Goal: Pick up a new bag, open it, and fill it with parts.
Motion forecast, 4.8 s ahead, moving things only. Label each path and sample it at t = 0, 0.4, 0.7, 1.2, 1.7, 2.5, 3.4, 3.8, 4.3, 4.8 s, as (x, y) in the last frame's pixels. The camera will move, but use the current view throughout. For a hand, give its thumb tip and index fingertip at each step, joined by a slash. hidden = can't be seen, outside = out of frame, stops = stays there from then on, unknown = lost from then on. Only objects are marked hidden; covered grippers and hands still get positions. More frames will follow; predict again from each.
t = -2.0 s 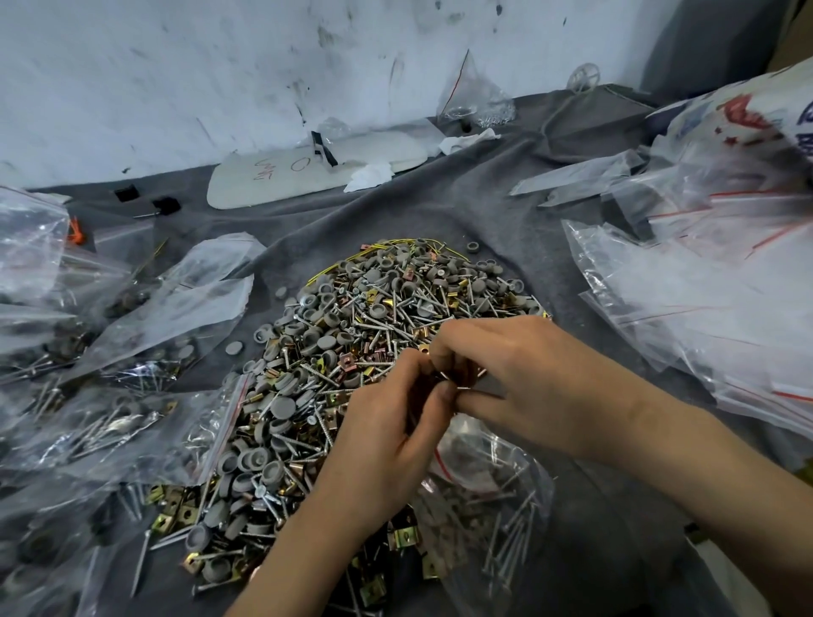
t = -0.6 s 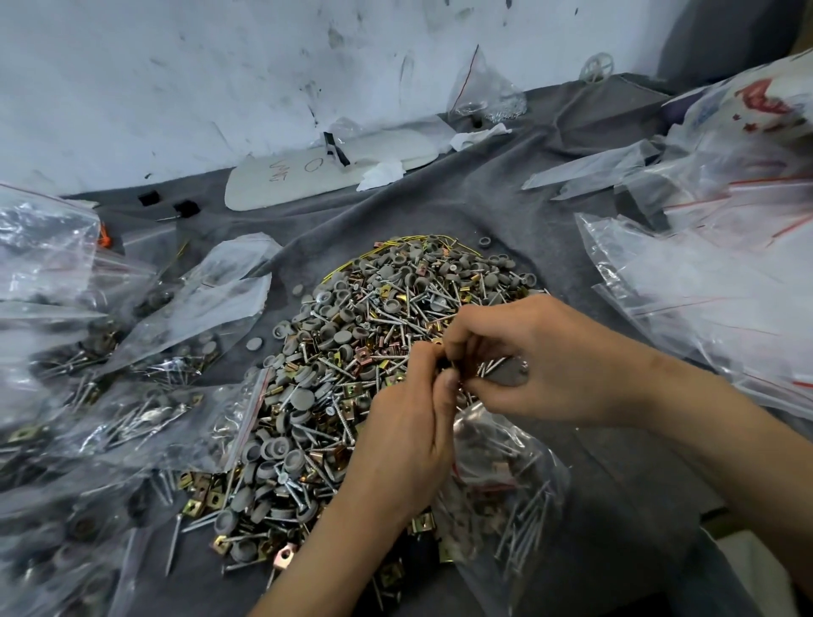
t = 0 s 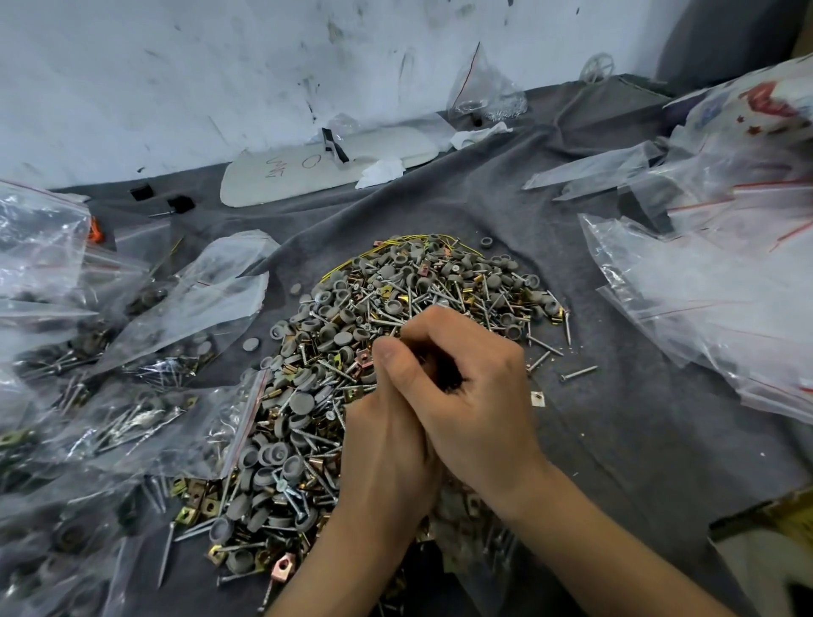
clear zip bag with red seal: (473, 528) (471, 501) (485, 465) (484, 441) (477, 428) (483, 426) (492, 420) (481, 414) (485, 409) (490, 429)
left hand: (455, 369)/(434, 359) (447, 357)/(437, 357) (449, 369)/(439, 326) (424, 352)/(420, 344) (404, 345)/(407, 340) (422, 353)/(423, 342) (418, 347)/(425, 340) (395, 343)/(403, 335) (406, 345)/(417, 337) (421, 348)/(425, 338)
right hand: (381, 331)/(396, 351) (412, 336)/(423, 357) (524, 324)/(537, 328) (473, 332)/(475, 328) (466, 343)/(491, 332) (519, 274)/(519, 259) (507, 264)/(502, 261) (475, 357)/(480, 351) (502, 298)/(495, 283) (466, 311)/(460, 294)

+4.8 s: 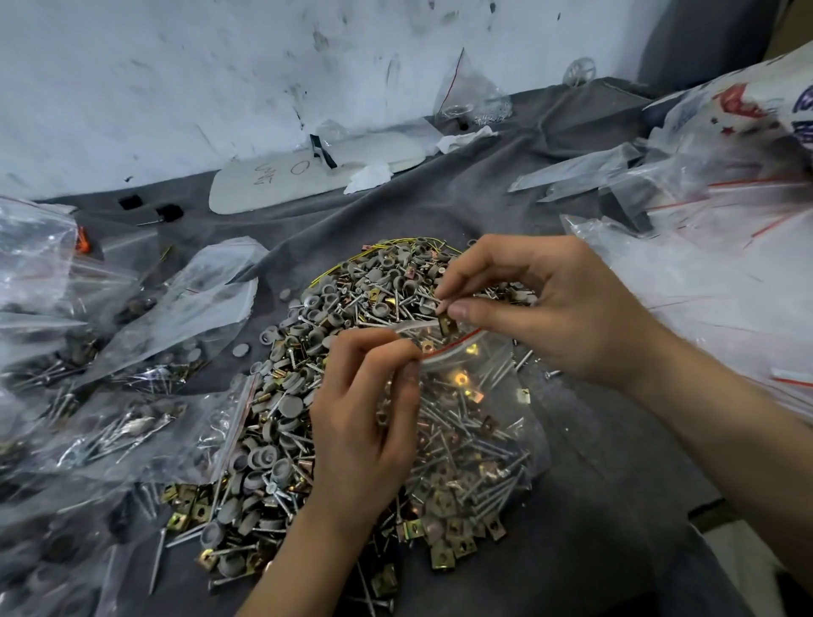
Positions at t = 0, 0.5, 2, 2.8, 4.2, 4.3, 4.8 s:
clear zip bag with red seal: (473, 426) (463, 411) (437, 385) (420, 381) (456, 367) (455, 366) (446, 369)
left hand: (404, 349)/(409, 340) (392, 350)/(402, 341) (357, 340)/(355, 332) (337, 335)/(331, 328) (385, 344)/(389, 330) (382, 344)/(387, 329) (370, 342)/(375, 329)
right hand: (447, 312)/(441, 296) (469, 381)/(464, 374) (531, 391)/(506, 406) (481, 435)/(477, 431) (464, 233)/(455, 229) (471, 272)/(463, 271) (471, 340)/(466, 339)

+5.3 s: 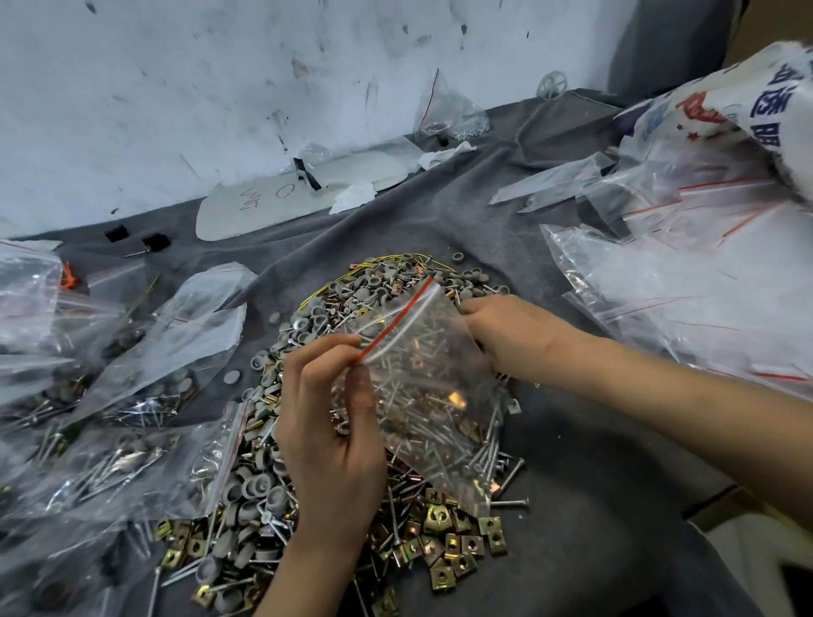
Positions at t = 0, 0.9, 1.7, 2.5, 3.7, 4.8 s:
clear zip bag with red seal: (432, 388) (441, 411) (452, 442) (450, 446) (452, 458) (494, 409)
square brass clip nut: hidden hidden (409, 382) (412, 388) (419, 386) (453, 330)
left hand: (354, 363)/(359, 350) (383, 367)/(387, 345) (389, 370)/(405, 378) (392, 371)/(406, 402) (404, 369)/(424, 386) (462, 351)/(452, 377)
right hand: (456, 344)/(449, 336) (435, 327)/(425, 321) (409, 400)/(391, 370) (405, 400)/(396, 370) (411, 395)/(393, 363) (466, 338)/(439, 333)

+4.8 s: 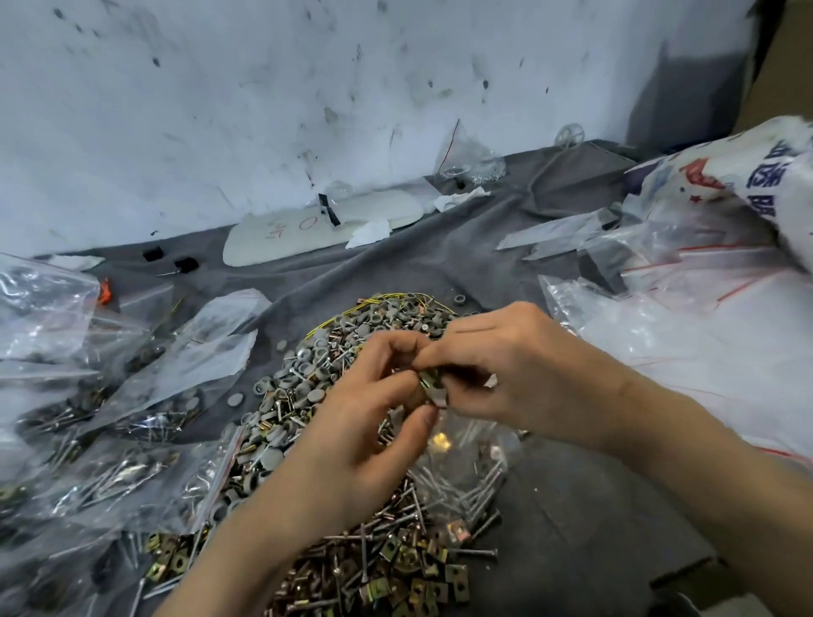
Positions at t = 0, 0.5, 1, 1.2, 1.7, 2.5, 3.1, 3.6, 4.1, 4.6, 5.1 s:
clear zip bag with red seal: (460, 458) (458, 406) (460, 414) (454, 409) (438, 409) (464, 365) (471, 398) (503, 412) (512, 428) (559, 443) (493, 430)
square brass clip nut: (429, 379) (427, 345) (424, 309) (409, 315) (386, 326) (407, 296) (437, 337) (477, 359) hidden hidden hidden
square brass clip nut: hidden hidden (485, 428) (481, 439) (495, 424) (537, 414) (540, 398) (534, 363) (563, 382) hidden hidden
left hand: (434, 401)/(426, 423) (412, 325)/(414, 340) (431, 315)/(429, 322) (414, 323)/(415, 322) (392, 331)/(393, 326) (418, 297)/(410, 283) (448, 350)/(442, 332) (483, 367)/(484, 349) (488, 372)/(486, 339) (515, 388)/(491, 386) (435, 352)/(422, 356)
right hand: (441, 388)/(418, 380) (524, 377)/(518, 386) (490, 428)/(479, 436) (482, 436)/(474, 447) (494, 430)/(482, 439) (540, 426)/(517, 430) (536, 402)/(529, 405) (537, 367)/(528, 382) (571, 382)/(551, 397) (554, 335)/(533, 336) (552, 317)/(550, 326)

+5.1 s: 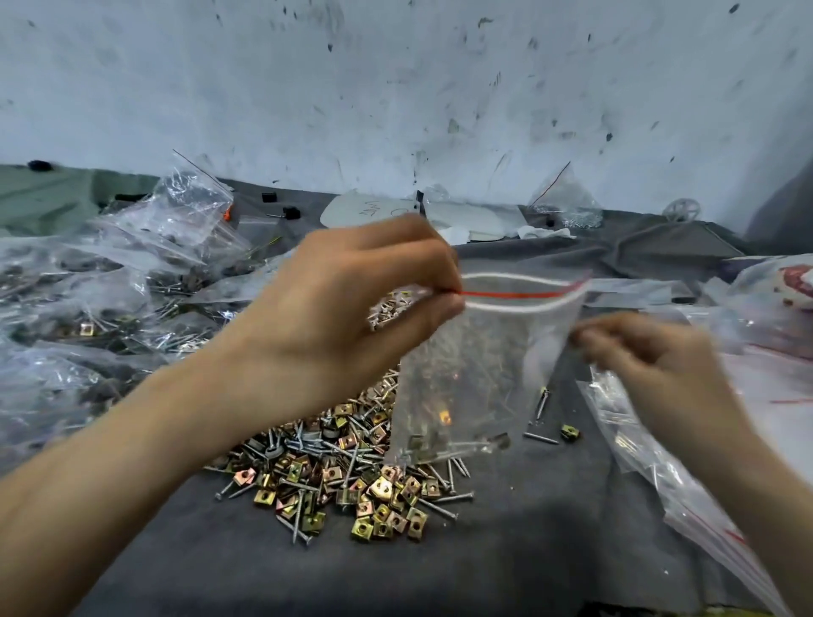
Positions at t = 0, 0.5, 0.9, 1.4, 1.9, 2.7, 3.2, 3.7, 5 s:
clear zip bag with red seal: (480, 369) (313, 428) (357, 373) (350, 353) (378, 371) (263, 332) (270, 357) (278, 377) (294, 368)
left hand: (458, 295)/(449, 300) (301, 311)/(322, 297) (332, 316)/(343, 319) (317, 267)/(330, 268) (363, 310)/(373, 318) (220, 255)/(232, 260) (223, 290)/(236, 297) (243, 320)/(252, 336) (246, 319)/(262, 325)
right hand: (572, 335)/(564, 335) (448, 405)/(443, 386) (466, 285)/(476, 269) (424, 409)/(416, 401) (491, 286)/(499, 272) (416, 376)/(395, 367) (410, 380)/(400, 368) (409, 394)/(409, 385) (425, 396)/(412, 380)

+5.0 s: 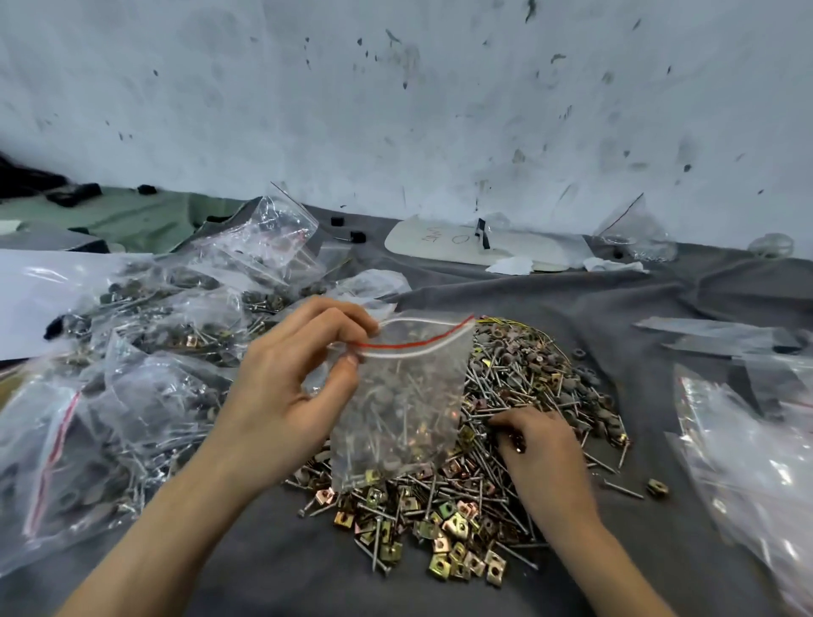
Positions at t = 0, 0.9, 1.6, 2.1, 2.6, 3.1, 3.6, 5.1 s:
clear zip bag with red seal: (400, 401) (407, 418) (418, 454) (336, 405) (338, 423) (370, 411) (371, 394) (530, 413)
left hand: (361, 350)/(372, 356) (368, 360)/(388, 364) (391, 383)/(408, 391) (283, 342)/(307, 333) (292, 350)/(318, 346) (320, 347)/(342, 348) (322, 334)/(349, 323) (501, 512)/(503, 451)
right hand: (498, 431)/(485, 414) (512, 352)/(510, 351) (438, 367)/(430, 348) (431, 409)/(425, 400) (420, 417)/(428, 416) (409, 412)/(416, 397) (441, 386)/(447, 395) (548, 449)/(529, 406)

